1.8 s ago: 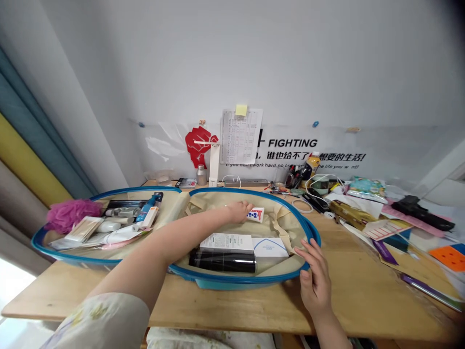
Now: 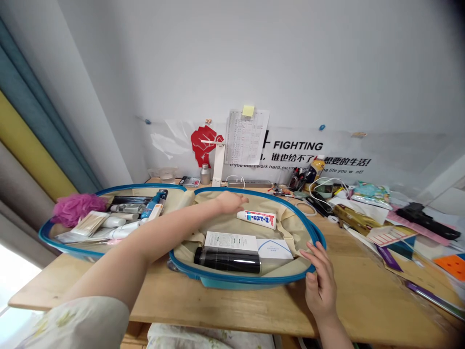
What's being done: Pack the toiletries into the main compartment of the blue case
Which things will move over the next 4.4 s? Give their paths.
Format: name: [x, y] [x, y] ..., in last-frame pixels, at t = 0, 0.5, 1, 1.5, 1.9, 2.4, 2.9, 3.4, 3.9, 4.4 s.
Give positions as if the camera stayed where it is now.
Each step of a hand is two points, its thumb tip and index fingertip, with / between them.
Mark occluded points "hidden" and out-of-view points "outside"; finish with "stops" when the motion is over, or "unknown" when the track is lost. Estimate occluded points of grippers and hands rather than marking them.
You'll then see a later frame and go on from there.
small blue bottle: [151, 206] [151, 206] [151, 206] [154, 201] [152, 186] [223, 190] [266, 229] [268, 229] [259, 227] [259, 227]
left hand: [243, 209]/[245, 202] [148, 182]/[156, 175] [155, 198]/[147, 199] [162, 200]/[152, 201] [159, 186]/[151, 191] [226, 194]/[224, 191] [264, 230]/[257, 224] [264, 229]/[261, 220] [217, 195]/[219, 193] [158, 207]/[148, 209]

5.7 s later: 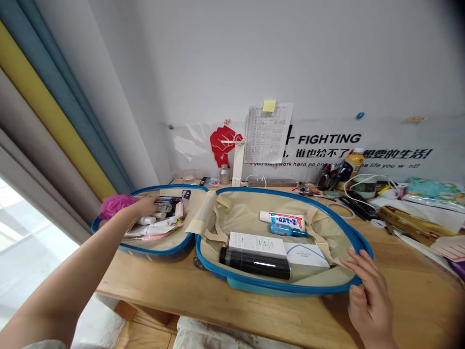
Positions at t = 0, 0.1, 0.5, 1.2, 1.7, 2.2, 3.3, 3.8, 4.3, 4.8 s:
slim clear bottle: [162, 207] [163, 206] [164, 206] [249, 218] [251, 227] [250, 228] [246, 227] stops
white lotion bottle: [147, 220] [147, 220] [147, 220] [147, 220] [147, 220] [147, 220] [147, 217] [164, 186] [240, 198] [244, 205]
left hand: [163, 206]/[162, 201] [162, 209]/[162, 203] [163, 208]/[163, 203] [241, 223]/[247, 213] [243, 231]/[245, 224] [246, 228]/[247, 219] [148, 220]/[152, 216] [166, 179]/[162, 174] [236, 180]/[235, 182] [241, 191]/[239, 191]

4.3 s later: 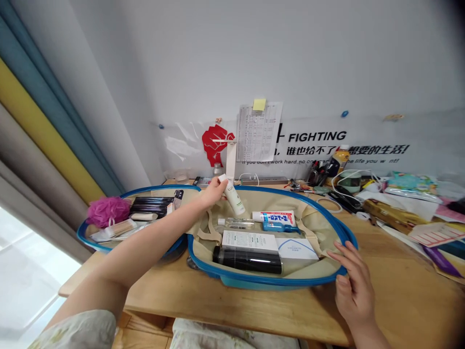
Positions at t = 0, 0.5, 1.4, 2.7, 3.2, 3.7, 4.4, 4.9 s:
white lotion bottle: [232, 197] [237, 203] [242, 213] [232, 215] stops
small white and orange box: [171, 209] [171, 209] [171, 209] [174, 198] [237, 203] [235, 209] stops
left hand: [228, 179]/[228, 181] [233, 190]/[232, 190] [247, 218]/[247, 212] [179, 201]/[174, 196] [236, 207]/[235, 201] [233, 210]/[231, 203] [237, 211]/[236, 206] [238, 213]/[236, 208]

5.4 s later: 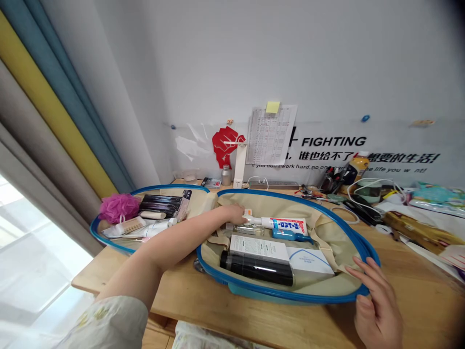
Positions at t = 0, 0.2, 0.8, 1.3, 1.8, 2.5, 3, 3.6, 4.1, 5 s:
beige cosmetic stick: [153, 215] [153, 215] [156, 214] [212, 199] [249, 231] stops
small silver-capped vial: hidden hidden hidden hidden hidden hidden hidden [172, 222] [173, 214] [241, 222]
left hand: [247, 222]/[244, 215] [239, 208]/[239, 202] [161, 217]/[160, 213] [208, 206]/[210, 198] [244, 236]/[245, 228] [245, 231]/[246, 228] [194, 197]/[199, 198] [169, 223]/[170, 219] [174, 220]/[173, 213] [240, 228]/[241, 222]

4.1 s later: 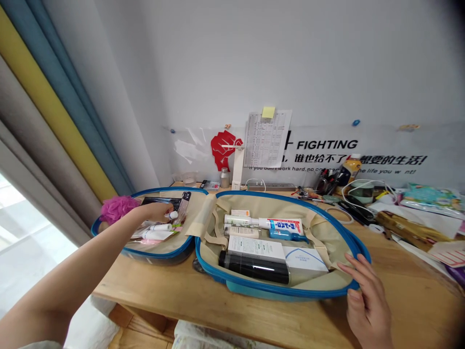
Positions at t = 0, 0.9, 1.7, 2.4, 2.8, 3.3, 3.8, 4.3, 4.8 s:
small silver-capped vial: [172, 215] [239, 223] [234, 226] stops
small clear white-capped bottle: hidden hidden [170, 216] [186, 196] [238, 212] [240, 217] stops
left hand: [173, 221]/[172, 215] [238, 228]/[239, 222] [167, 217]/[174, 215] [188, 202]/[191, 197] [238, 216]/[239, 211] [238, 220]/[239, 215] [237, 219]/[237, 215] [238, 226]/[241, 216] [241, 225]/[244, 215]

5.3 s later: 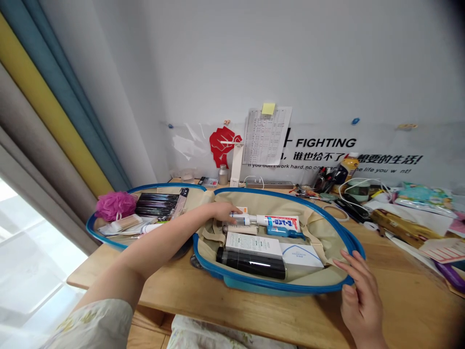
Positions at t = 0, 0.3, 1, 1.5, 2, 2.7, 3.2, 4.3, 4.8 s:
white squeeze tube: [149, 228] [149, 228] [155, 225] [164, 208] [240, 202] [239, 209] stops
pink and green sachet: [163, 227] [163, 227] [163, 227] [163, 227] [163, 227] [163, 227] [163, 227] [176, 205] [253, 238]
left hand: [235, 224]/[241, 213] [236, 221]/[240, 211] [150, 231]/[161, 223] [166, 214]/[165, 213] [238, 205]/[236, 200] [238, 200]/[239, 195] [160, 203]/[170, 202] [180, 211]/[175, 213] [246, 239]/[248, 235]

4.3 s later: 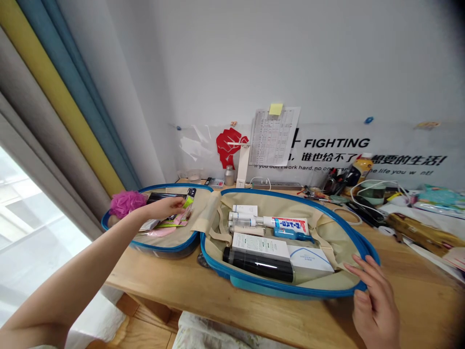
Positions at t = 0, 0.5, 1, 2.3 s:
pink and green sachet: [184, 205] [260, 239] [259, 237] [252, 235]
left hand: [188, 211]/[183, 212] [252, 240]/[255, 236] [253, 236]/[254, 230] [179, 223]/[174, 221]

